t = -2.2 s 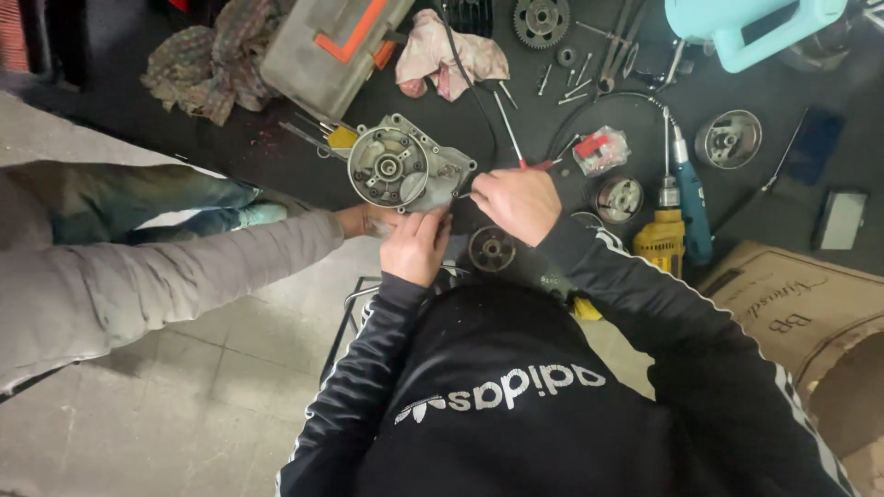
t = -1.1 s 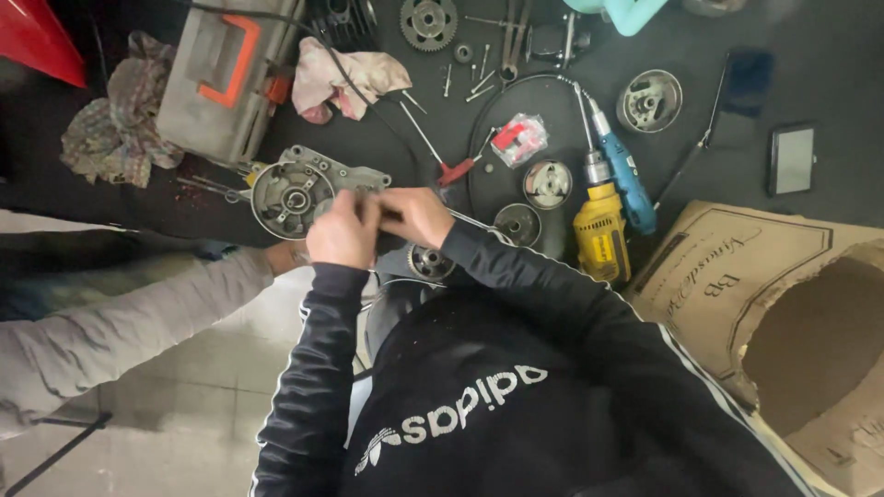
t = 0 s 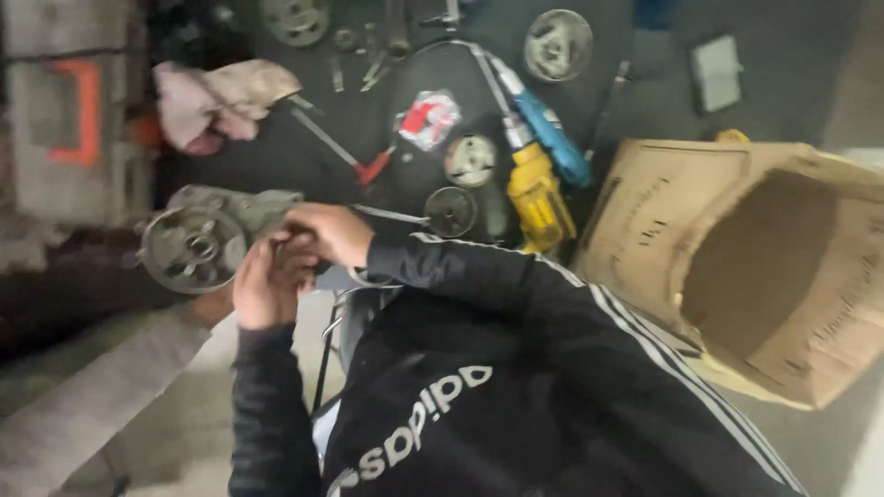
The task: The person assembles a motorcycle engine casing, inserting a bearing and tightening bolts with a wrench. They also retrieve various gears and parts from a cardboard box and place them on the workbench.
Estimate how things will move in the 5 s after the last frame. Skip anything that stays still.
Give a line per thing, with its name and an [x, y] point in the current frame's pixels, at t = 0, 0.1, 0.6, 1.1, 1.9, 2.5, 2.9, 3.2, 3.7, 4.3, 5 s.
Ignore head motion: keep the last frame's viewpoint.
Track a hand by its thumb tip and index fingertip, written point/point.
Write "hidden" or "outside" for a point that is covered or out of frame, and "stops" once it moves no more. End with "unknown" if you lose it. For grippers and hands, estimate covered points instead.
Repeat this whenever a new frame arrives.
small silver bolt: hidden hidden [283, 239] [277, 270] hidden hidden hidden hidden [288, 322] [276, 369] [249, 372]
left hand: [269, 244]/[288, 242] [296, 243]/[297, 234] [310, 266]/[276, 244] [297, 254]/[279, 253] [287, 250]/[273, 250] [293, 252]/[276, 245] [291, 253]/[276, 252] [291, 252]/[278, 246] [285, 319]/[271, 299] [288, 366]/[265, 353] [262, 368]/[241, 360]
right hand: [294, 253]/[288, 225] [297, 252]/[287, 226] [304, 244]/[292, 236] [298, 252]/[287, 234] [290, 256]/[273, 237] [292, 254]/[273, 239] [292, 255]/[277, 238] [292, 255]/[275, 245] [266, 266]/[260, 256] [207, 259]/[185, 259] [196, 262]/[174, 265]

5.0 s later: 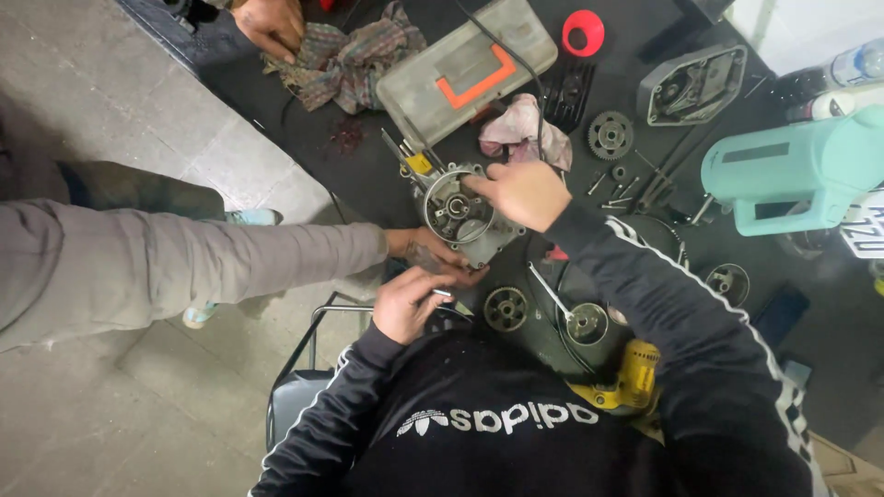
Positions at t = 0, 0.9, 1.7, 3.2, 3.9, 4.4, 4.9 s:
small silver bolt: [442, 293] [437, 293] [433, 212] hidden hidden hidden hidden
left hand: [450, 299]/[450, 281] [445, 303]/[447, 282] [435, 213]/[445, 188] [469, 168]/[472, 147] [463, 170]/[475, 159] [468, 172]/[476, 160] [471, 173]/[482, 164]
right hand: [489, 198]/[472, 184] [481, 186]/[470, 171] [484, 203]/[472, 173] [484, 164]/[476, 160] [486, 167]/[475, 168] [494, 164]/[475, 169] [487, 175]/[476, 176]

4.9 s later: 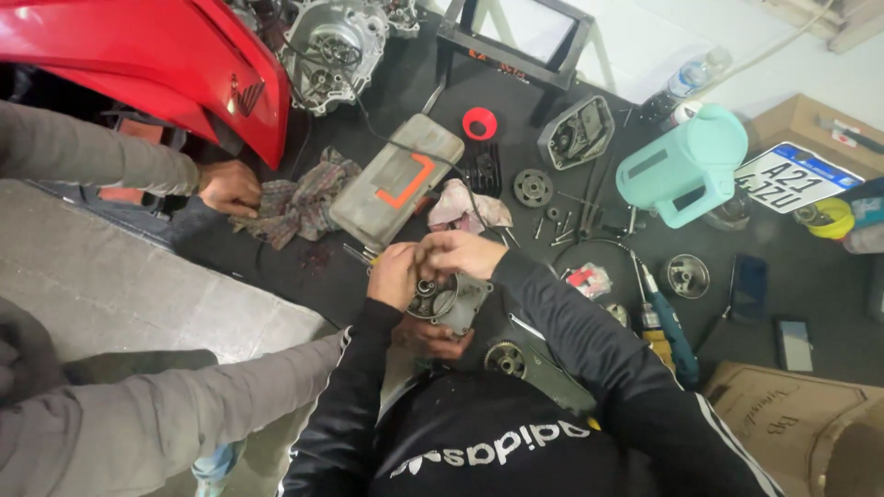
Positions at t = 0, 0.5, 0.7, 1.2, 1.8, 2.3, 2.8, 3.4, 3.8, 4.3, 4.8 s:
right hand: [426, 259]/[418, 263] [433, 255]/[417, 260] [414, 260]/[418, 266] [417, 265]/[415, 266] [415, 258]/[421, 263] [420, 266]/[416, 264] [430, 242]/[422, 253] [433, 246]/[422, 256] [427, 247]/[425, 259] [407, 258]/[417, 269] [451, 266]/[452, 250]

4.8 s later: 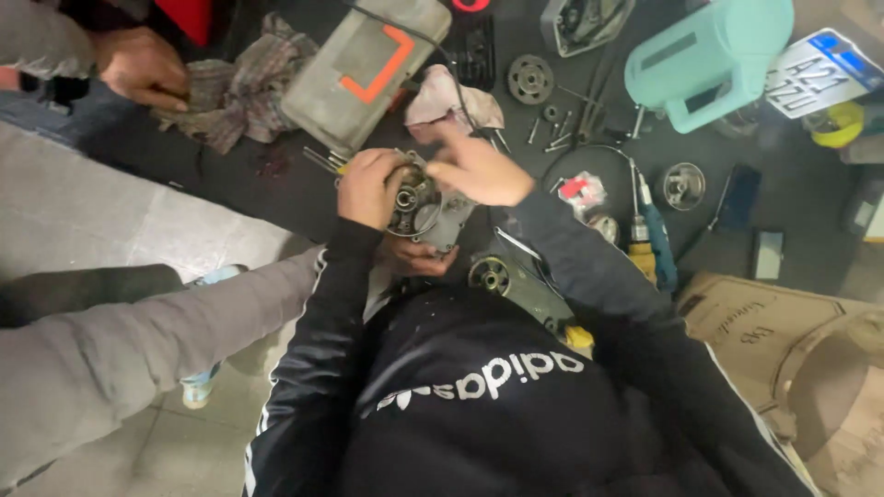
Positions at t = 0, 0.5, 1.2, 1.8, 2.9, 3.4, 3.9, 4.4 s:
silver wrench: [518, 244] [521, 214] [356, 109] hidden [347, 125] [363, 113] [382, 120] hidden
right hand: [432, 161]/[432, 142] [517, 220]/[524, 215] [372, 94]/[369, 98] [332, 169]/[325, 170] [375, 130]/[351, 119] [395, 125]/[382, 111] [403, 123]/[392, 104] [324, 140]/[337, 122]

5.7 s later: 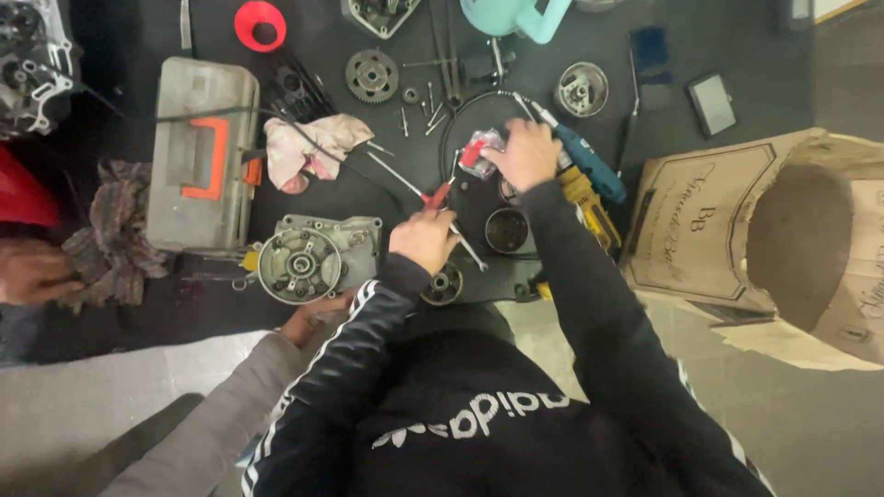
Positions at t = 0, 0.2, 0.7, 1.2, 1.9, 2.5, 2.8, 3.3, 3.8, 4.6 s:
clear plastic packet with red label: [482, 152] [486, 139] [457, 287] [445, 269] [473, 278] [474, 263] [475, 249] [473, 251] [461, 244] [454, 242]
left hand: [456, 239]/[447, 219] [442, 255]/[435, 235] [447, 266]/[446, 261] [434, 263]/[437, 264] [451, 261]/[444, 255] [465, 264]/[442, 244] [476, 270]/[461, 250] [465, 264]/[456, 247] [458, 257]/[458, 252] [449, 257]/[444, 249]
right hand: [486, 152]/[504, 137] [495, 140]/[505, 134] [461, 267]/[458, 270] [447, 269]/[448, 262] [483, 251]/[481, 251] [487, 253]/[483, 257] [481, 253]/[477, 254] [484, 250]/[470, 256] [469, 253]/[467, 243] [460, 254]/[464, 247]

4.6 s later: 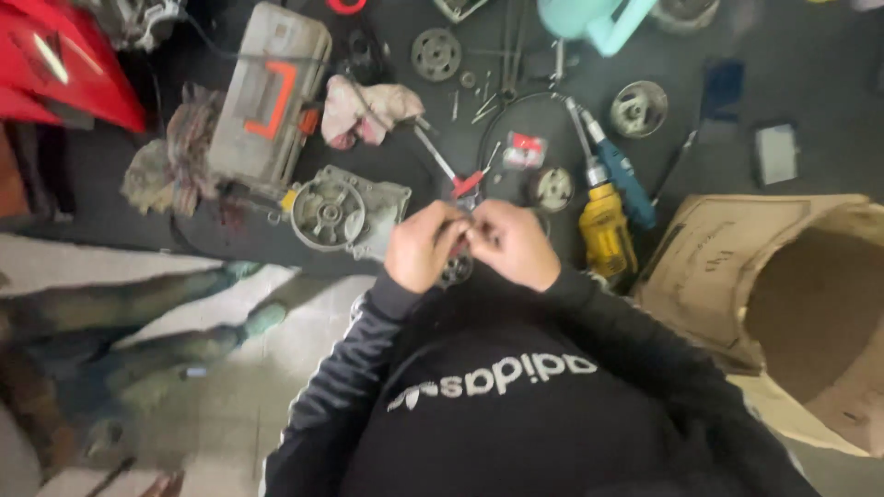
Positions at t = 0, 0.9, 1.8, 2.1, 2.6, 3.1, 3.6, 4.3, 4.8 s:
clear plastic packet with red label: [466, 221] [465, 221] [462, 175] [474, 162] [479, 167] [527, 166] [513, 167] stops
small dark bearing ring: hidden hidden hidden hidden [471, 187] [428, 229] [412, 301] [330, 252] [337, 245]
left hand: [460, 236]/[455, 228] [454, 214]/[450, 206] [446, 159]/[447, 150] [476, 208]/[447, 148] [468, 200]/[456, 177] [424, 235]/[418, 233] [413, 327]/[410, 310] [349, 297]/[315, 281] [352, 280]/[303, 263]
right hand: [472, 236]/[476, 230] [462, 223]/[464, 229] [468, 179]/[465, 169] [487, 158]/[483, 163] [484, 174]/[482, 174] [548, 153]/[571, 111] [425, 312]/[400, 289] [359, 257]/[323, 252] [350, 254]/[335, 238]

